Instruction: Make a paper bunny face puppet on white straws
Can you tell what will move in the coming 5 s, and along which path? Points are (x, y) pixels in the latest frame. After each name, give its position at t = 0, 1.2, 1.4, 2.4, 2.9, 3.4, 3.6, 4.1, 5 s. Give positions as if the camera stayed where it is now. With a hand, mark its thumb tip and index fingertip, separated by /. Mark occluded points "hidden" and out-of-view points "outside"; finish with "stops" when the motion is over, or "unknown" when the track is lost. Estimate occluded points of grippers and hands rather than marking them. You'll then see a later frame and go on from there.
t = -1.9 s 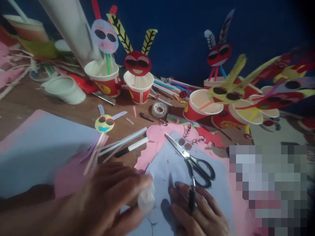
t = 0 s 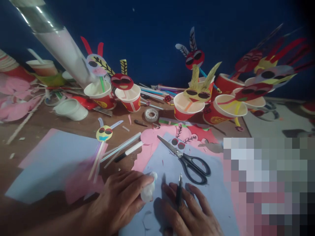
black and clear pen: (179, 200) (198, 171) (185, 157) (138, 145) (141, 140) (153, 145) (162, 151) (179, 165) (189, 189)
left hand: (144, 192)/(154, 182) (157, 193)/(159, 178) (156, 194)/(159, 179) (159, 196)/(154, 181) (158, 194)/(154, 181) (159, 196)/(154, 183) (159, 195)/(152, 185) (158, 195)/(156, 182) (159, 195)/(157, 182)
right hand: (166, 220)/(161, 203) (185, 169)/(185, 173) (171, 155)/(172, 163) (139, 160)/(151, 169) (141, 153)/(150, 164) (147, 151)/(159, 166) (153, 157)/(161, 172) (164, 167)/(170, 184) (176, 189)/(174, 187)

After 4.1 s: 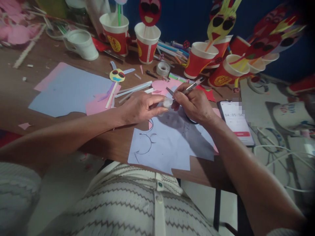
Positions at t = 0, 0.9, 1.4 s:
black and clear pen: (188, 90) (191, 107) (186, 117)
right hand: (175, 93)/(176, 108) (182, 106)/(179, 110) (176, 117)/(173, 118)

